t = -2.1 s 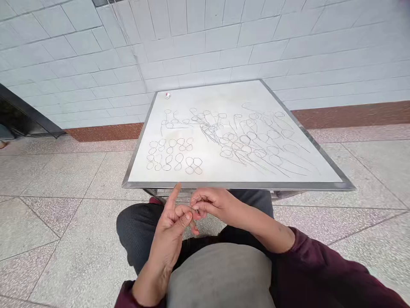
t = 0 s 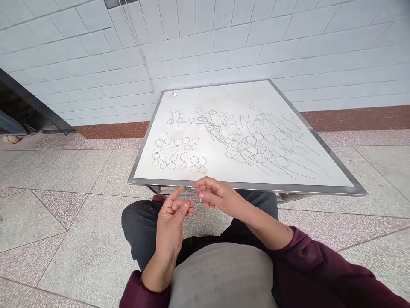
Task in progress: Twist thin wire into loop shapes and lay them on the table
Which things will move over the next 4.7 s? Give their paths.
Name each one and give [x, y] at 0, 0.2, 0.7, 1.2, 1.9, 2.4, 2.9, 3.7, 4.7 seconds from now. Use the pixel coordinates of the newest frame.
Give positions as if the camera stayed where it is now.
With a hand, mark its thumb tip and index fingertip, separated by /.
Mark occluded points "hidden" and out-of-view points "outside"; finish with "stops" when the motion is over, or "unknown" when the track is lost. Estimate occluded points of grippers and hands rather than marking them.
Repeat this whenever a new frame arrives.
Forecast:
thin looped wire: [192, 196] [192, 196] [193, 201] [182, 196] [179, 196] [182, 200] [183, 200] [181, 195] [183, 204]
left hand: [188, 202]/[182, 188] [187, 203]/[184, 189] [195, 207]/[190, 191] [178, 198]/[171, 189] [179, 200]/[164, 186] [183, 200]/[172, 187] [184, 202]/[175, 189] [181, 201]/[169, 189] [180, 201]/[170, 190]
right hand: [197, 193]/[192, 190] [195, 194]/[196, 195] [194, 199]/[193, 197] [192, 199]/[191, 198] [188, 201]/[190, 205] [188, 202]/[191, 207] [191, 204]/[189, 206] [189, 201]/[191, 204] [187, 203]/[180, 204]

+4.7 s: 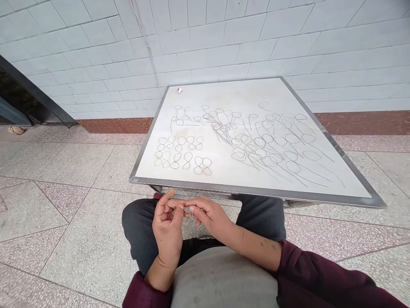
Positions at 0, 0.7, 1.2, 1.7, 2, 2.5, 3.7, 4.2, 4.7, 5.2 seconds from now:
thin looped wire: [185, 208] [194, 211] [204, 224] [204, 220] [200, 216] [196, 213] [193, 205] [193, 207] [199, 216] [193, 210]
left hand: [183, 204]/[173, 192] [193, 208]/[182, 188] [203, 215]/[184, 190] [204, 213]/[184, 190] [199, 212]/[180, 190] [198, 211]/[182, 190] [196, 209]/[178, 188] [195, 210]/[182, 188] [201, 215]/[182, 190] [191, 208]/[173, 190]
right hand: [190, 207]/[183, 207] [194, 204]/[191, 206] [208, 211]/[195, 203] [205, 206]/[192, 202] [197, 204]/[188, 199] [196, 201]/[186, 198] [191, 207]/[188, 195] [193, 207]/[186, 195] [193, 203]/[190, 207] [194, 204]/[194, 203]

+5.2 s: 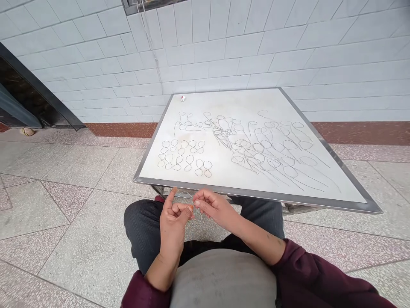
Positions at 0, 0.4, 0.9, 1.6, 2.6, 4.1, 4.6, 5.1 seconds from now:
thin looped wire: [193, 208] [191, 209] [193, 208] [194, 207] [193, 209] [194, 198] [191, 200] [192, 205]
left hand: [191, 206]/[175, 189] [190, 206]/[179, 191] [191, 208]/[183, 192] stops
right hand: [194, 201]/[194, 202] [191, 210]/[191, 207] [194, 207]/[193, 204] [194, 207]/[193, 204] [193, 210]/[193, 203] [195, 202]/[196, 198] [194, 205]/[195, 204] [193, 206]/[199, 202]

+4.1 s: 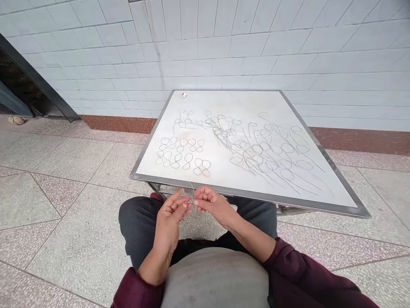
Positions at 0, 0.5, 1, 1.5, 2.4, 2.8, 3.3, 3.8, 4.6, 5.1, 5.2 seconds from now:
thin looped wire: [192, 197] [190, 199] [190, 203] [191, 206] [189, 204] [190, 199] [192, 200] [190, 198] [212, 147] [208, 146] [207, 145]
left hand: [188, 203]/[183, 192] [188, 203]/[182, 191] [188, 202]/[183, 192] [190, 204]/[184, 194] [188, 204]/[181, 192] [190, 204]/[183, 191] [192, 204]/[182, 189] [189, 199]/[180, 188] [137, 207]/[133, 200] [139, 209]/[137, 202] [139, 209]/[138, 201]
right hand: [193, 201]/[194, 197] [192, 204]/[193, 203] [191, 205]/[197, 201] [190, 207]/[197, 202] [189, 206]/[193, 211] [192, 202]/[195, 208] [192, 201]/[196, 208] [190, 201]/[193, 202] [213, 151]/[212, 152] unknown

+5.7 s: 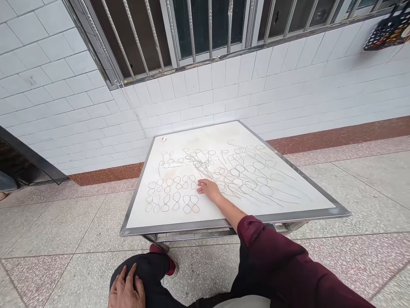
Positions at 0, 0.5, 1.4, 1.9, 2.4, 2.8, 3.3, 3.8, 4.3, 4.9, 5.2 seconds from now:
thin wire with loop and tail: hidden hidden [228, 190] [217, 201] [234, 193] [217, 196] [222, 196] [221, 203] [211, 213] [211, 214] [202, 213]
thin wire with loop and tail: hidden hidden hidden hidden hidden hidden [228, 196] [235, 187] [244, 184] hidden hidden
left hand: [134, 276]/[134, 265] [143, 277]/[147, 265] [216, 270]/[223, 258] [207, 216]/[207, 211] [223, 210]/[221, 199] [217, 192]/[214, 188] [219, 197]/[219, 195] [224, 204]/[225, 201] [213, 210]/[215, 208] [209, 215]/[214, 211] [196, 218]/[202, 214]
right hand: [202, 183]/[198, 182] [211, 198]/[204, 197] [231, 194]/[228, 195] [228, 199]/[225, 200] [238, 185]/[235, 185] [222, 200]/[218, 200] [225, 191]/[222, 190] [236, 182]/[234, 184] [246, 178]/[246, 180] [217, 202]/[213, 202] [210, 207]/[208, 210]

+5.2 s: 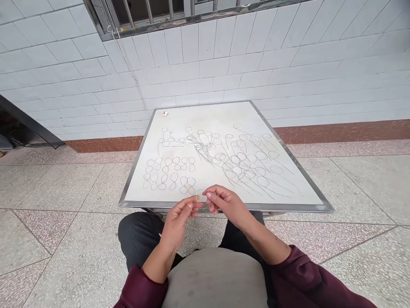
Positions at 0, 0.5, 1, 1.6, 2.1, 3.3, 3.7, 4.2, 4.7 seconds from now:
thin wire with loop and tail: [198, 198] [196, 205] [197, 204] [196, 206] [196, 205] [188, 212] [189, 212] [194, 219] [195, 222]
left hand: [192, 203]/[198, 198] [193, 212]/[196, 206] [197, 213]/[197, 204] [198, 217]/[199, 207] [196, 215]/[196, 207] [183, 211]/[179, 195] [186, 212]/[180, 196] [193, 220]/[188, 200] [196, 227]/[192, 202]
right hand: [206, 194]/[204, 196] [199, 202]/[194, 204] [202, 201]/[197, 203] [201, 203]/[195, 203] [201, 202]/[196, 202] [191, 217]/[193, 212] [191, 216]/[192, 212] [197, 221]/[197, 222] [196, 224]/[198, 227]

